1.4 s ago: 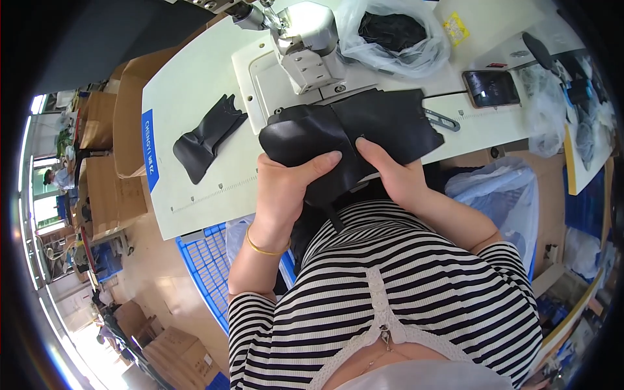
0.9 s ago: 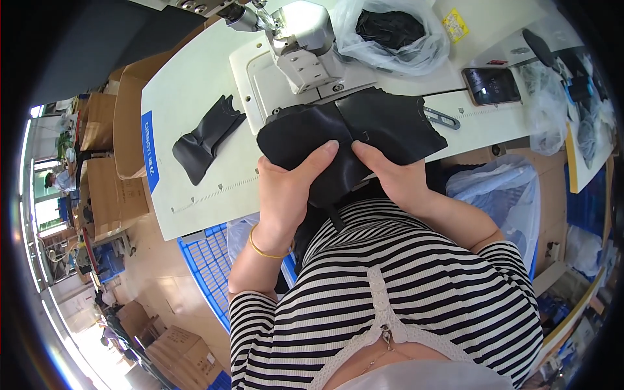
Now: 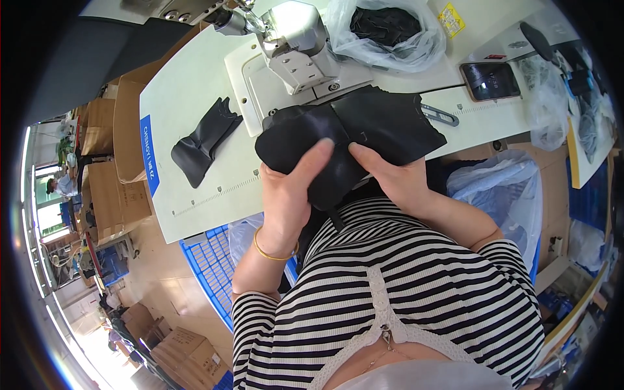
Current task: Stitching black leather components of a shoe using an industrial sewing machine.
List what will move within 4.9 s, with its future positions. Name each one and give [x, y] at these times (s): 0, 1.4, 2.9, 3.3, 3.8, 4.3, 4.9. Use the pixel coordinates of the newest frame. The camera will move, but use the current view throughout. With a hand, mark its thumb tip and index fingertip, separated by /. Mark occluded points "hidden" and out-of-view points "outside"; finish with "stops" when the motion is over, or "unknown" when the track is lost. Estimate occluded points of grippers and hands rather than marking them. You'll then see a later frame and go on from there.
black leather shoe piece: [347, 135] [303, 74] [287, 35] [287, 37] [317, 92] [318, 97] [319, 99]
left hand: [332, 148]/[317, 125] [285, 96]/[275, 79] [253, 40]/[258, 32] [235, 47]/[243, 38] [296, 120]/[291, 98] [308, 122]/[295, 100] [303, 121]/[286, 100]
right hand: [354, 151]/[356, 133] [347, 70]/[337, 80] [312, 11]/[313, 33] [313, 11]/[314, 34] [332, 109]/[328, 89] [333, 119]/[329, 97] [328, 118]/[327, 98]

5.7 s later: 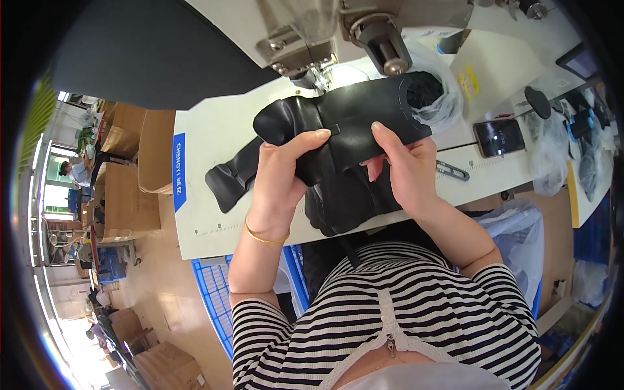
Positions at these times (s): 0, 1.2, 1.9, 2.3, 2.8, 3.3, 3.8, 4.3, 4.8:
black leather shoe piece: [343, 125] [338, 103] [338, 98] [336, 91] [328, 105] [268, 148] [240, 175] stops
black leather shoe piece: [351, 198] [351, 198] [351, 198] [351, 198] [351, 198] [351, 198] [351, 198] [352, 185] [355, 187]
left hand: [319, 132]/[324, 125] [315, 95]/[311, 86] [313, 92]/[311, 87] [305, 92]/[310, 84] [284, 103]/[290, 92] [235, 156]/[237, 148] [290, 183]/[296, 188] [348, 196]/[350, 197] [322, 179]/[322, 177]
right hand: [378, 123]/[368, 127] [367, 83]/[360, 89] [365, 82]/[359, 87] [362, 76]/[360, 89] [376, 95]/[367, 102] [364, 165]/[362, 147] [366, 213]/[364, 207] [368, 216]/[367, 190] [373, 206]/[369, 200]

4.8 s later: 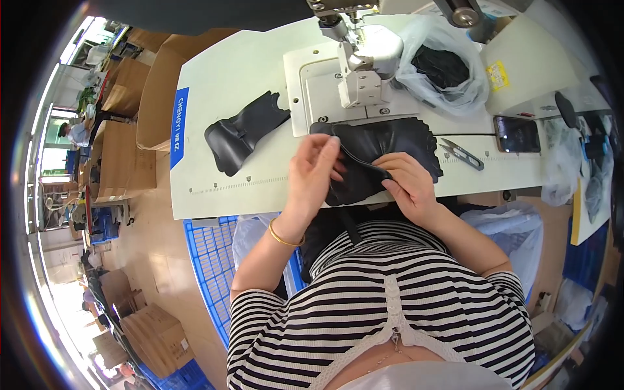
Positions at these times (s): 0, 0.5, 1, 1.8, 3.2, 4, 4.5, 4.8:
small black strap: hidden hidden hidden [371, 155] [382, 170] [386, 171] stops
left hand: [334, 142]/[335, 141] [355, 153]/[360, 155] [350, 153]/[353, 150] [362, 158]/[361, 148] [368, 172]/[362, 154] [379, 172]/[374, 158] [379, 172]/[372, 148] [378, 171]/[371, 146]
right hand: [386, 179]/[383, 173] [392, 162]/[389, 150] [439, 83]/[441, 81] [382, 165]/[378, 148] [390, 175]/[392, 149] [392, 175]/[394, 154] [394, 173]/[395, 152] [395, 175]/[399, 154]

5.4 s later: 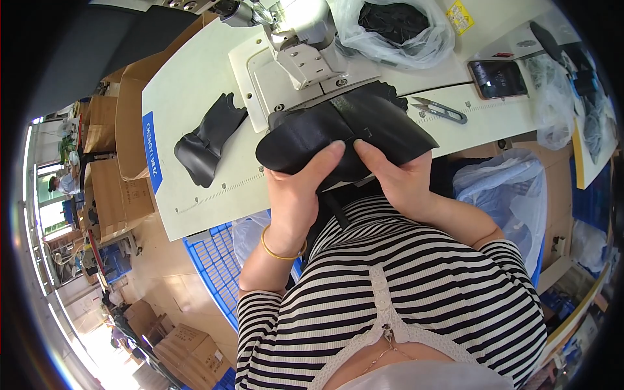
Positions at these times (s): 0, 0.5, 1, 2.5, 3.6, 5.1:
black leather shoe piece: [345, 135] [332, 116] [298, 43] [291, 30] [331, 98] [329, 99]
small black strap: [348, 143] [333, 129] [289, 56] hidden [310, 115] [331, 109]
left hand: [335, 147]/[325, 126] [322, 134]/[308, 109] [273, 58]/[265, 42] [254, 31]/[260, 25] [309, 118]/[306, 100] [319, 116]/[303, 99]
right hand: [358, 148]/[357, 124] [378, 101]/[366, 88] [336, 26]/[331, 30] outside/[318, 9] [341, 112]/[340, 89] [343, 110]/[340, 87]

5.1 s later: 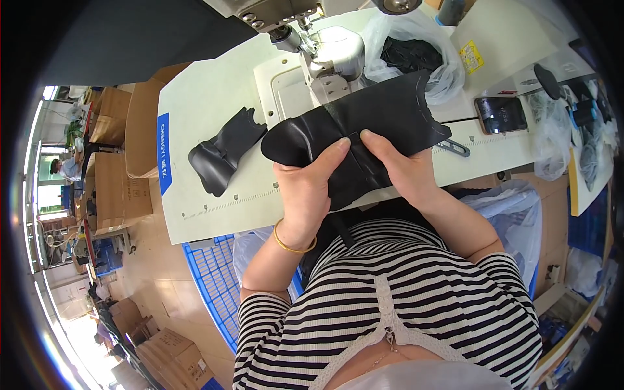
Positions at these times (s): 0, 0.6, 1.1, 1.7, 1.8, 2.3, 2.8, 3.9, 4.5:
black leather shoe piece: [353, 129] [354, 130] [355, 130] [352, 129] [352, 129] [337, 113] [328, 65] [329, 65] [323, 65]
small black strap: [354, 137] [356, 138] [350, 139] [353, 140] [353, 140] [330, 119] hidden hidden hidden
left hand: [343, 143]/[331, 126] [345, 143]/[333, 123] [324, 132]/[325, 123] [346, 146]/[334, 127] [345, 147]/[334, 127] [321, 124]/[310, 105] [302, 59]/[302, 58] [302, 59]/[301, 55] [284, 54]/[291, 53]
right hand: [364, 140]/[363, 119] [367, 141]/[365, 123] [364, 142]/[364, 121] [363, 145]/[361, 126] [363, 146]/[361, 127] [380, 104]/[372, 100] [372, 42]/[360, 44] [371, 39]/[360, 42] [366, 36]/[358, 39]

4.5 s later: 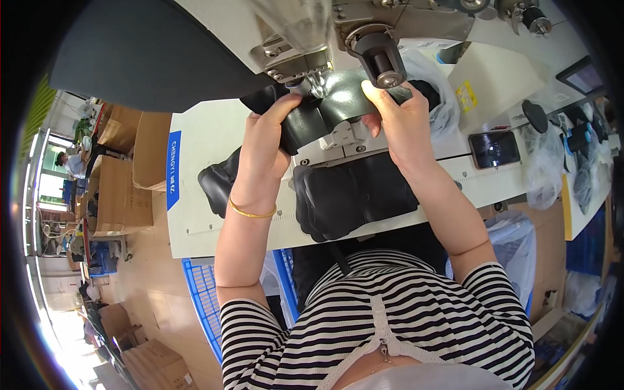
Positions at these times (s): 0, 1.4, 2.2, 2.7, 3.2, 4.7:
black leather shoe piece: [330, 105] [234, 175] stops
black leather shoe piece: [353, 195] [336, 197] [347, 192] [340, 198] [340, 194] [361, 190]
left hand: [295, 95]/[301, 94] [289, 188]/[305, 201] [322, 194]/[321, 187] [316, 185]/[320, 184] [333, 195]/[329, 182] [353, 200]/[347, 183]
right hand: [368, 83]/[361, 85] [352, 221]/[343, 197] [419, 95]/[420, 91] [347, 199]/[336, 191] [360, 214]/[345, 229] [368, 199]/[367, 184]

